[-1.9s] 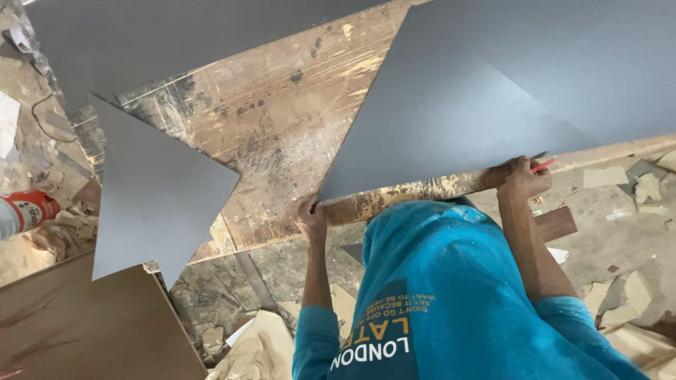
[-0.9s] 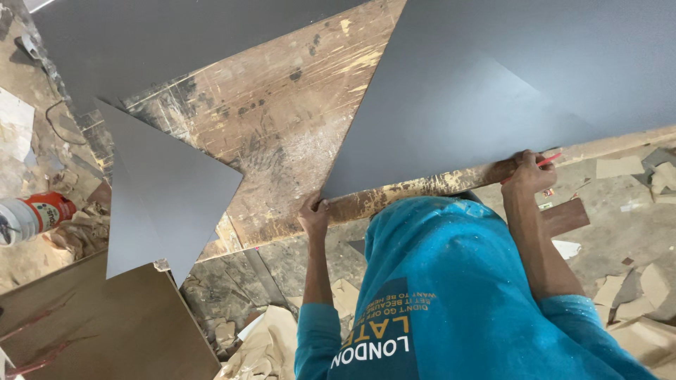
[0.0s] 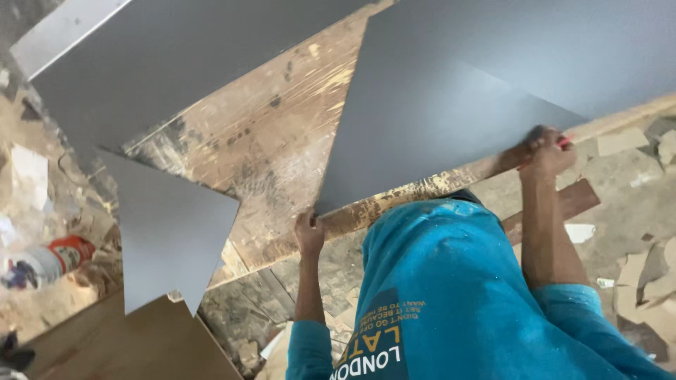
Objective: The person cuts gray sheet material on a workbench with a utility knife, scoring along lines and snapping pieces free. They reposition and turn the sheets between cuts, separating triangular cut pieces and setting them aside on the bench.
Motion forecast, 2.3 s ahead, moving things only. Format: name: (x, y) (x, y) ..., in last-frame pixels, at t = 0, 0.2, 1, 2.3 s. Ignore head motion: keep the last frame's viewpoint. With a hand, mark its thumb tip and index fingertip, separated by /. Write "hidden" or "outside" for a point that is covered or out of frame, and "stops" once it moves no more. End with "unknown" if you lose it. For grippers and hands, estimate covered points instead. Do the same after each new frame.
red utility knife: (562, 142) (586, 135) (585, 142) (407, 10)
large gray sheet: (581, 47) (555, 46) (530, 52) (492, 52)
left hand: (317, 215)/(313, 206) (316, 213)/(316, 209) (316, 218)/(315, 209) (330, 230)/(327, 223)
right hand: (552, 116)/(555, 128) (574, 115)/(571, 122) (576, 125)/(573, 127) (408, 19)/(407, 13)

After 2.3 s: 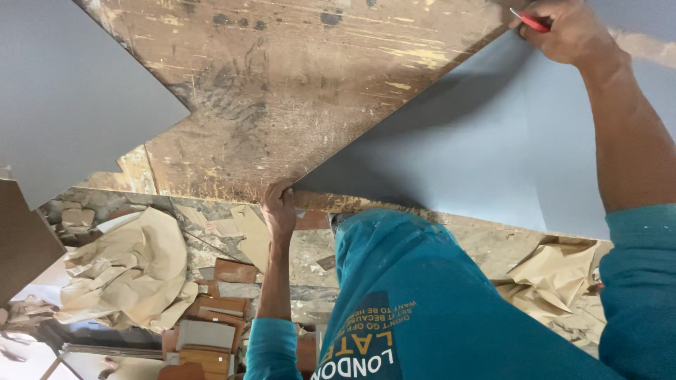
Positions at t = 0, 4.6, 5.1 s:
red utility knife: (531, 21) (527, 83) hidden
large gray sheet: (570, 158) (617, 148) (617, 148)
gray triangular template piece: (454, 153) (434, 158) (434, 158)
left hand: (288, 190)/(289, 182) (484, 124)/(472, 77) (469, 122)/(461, 64)
right hand: (523, 33)/(526, 23) (530, 76)/(521, 83) unknown

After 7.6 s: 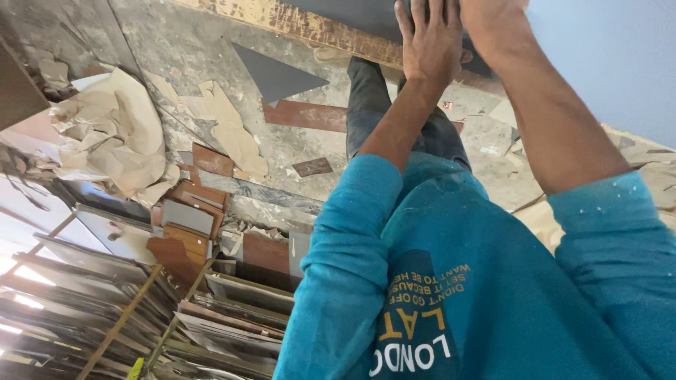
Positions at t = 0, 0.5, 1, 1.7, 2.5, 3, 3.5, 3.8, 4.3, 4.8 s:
red utility knife: hidden (483, 99) (483, 51) (479, 39) (511, 21) outside (569, 101) (475, 111) (593, 120) (524, 98)
gray triangular template piece: (364, 15) (364, 15) (364, 15) outside outside outside outside outside outside outside
left hand: (461, 44)/outside (455, 56)/(442, 31) (471, 10)/outside outside outside outside outside outside outside outside

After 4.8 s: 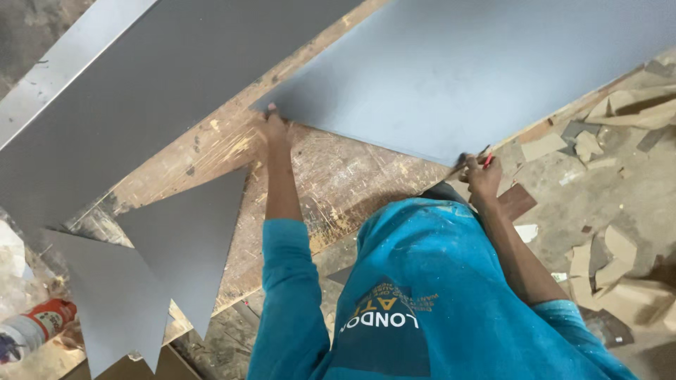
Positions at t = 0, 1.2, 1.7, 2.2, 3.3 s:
red utility knife: (487, 161) (463, 206) (458, 208) (451, 206) (444, 201)
gray triangular template piece: (407, 90) (401, 128) (404, 133) (392, 128) (385, 119)
left hand: (269, 95)/(271, 95) (272, 155)/(272, 144) (273, 154)/(274, 145) (275, 158)/(275, 144) (262, 142)/(263, 133)
right hand: (467, 141)/(476, 145) (464, 180)/(463, 183) (464, 183)/(459, 184) (455, 179)/(461, 187) (444, 174)/(447, 177)

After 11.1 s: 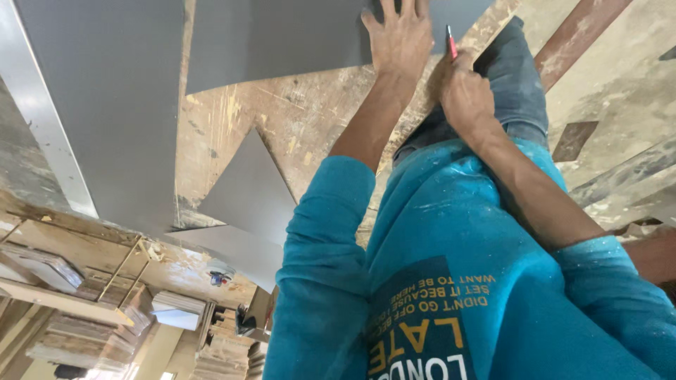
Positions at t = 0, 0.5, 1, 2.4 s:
red utility knife: (452, 46) (468, 63) (413, 9) (432, 6)
gray triangular template piece: (301, 37) (301, 37) outside outside
left hand: (423, 36)/outside (427, 31)/outside outside outside
right hand: (447, 56)/(460, 49) (459, 80)/(467, 75) (427, 29)/outside (439, 28)/outside

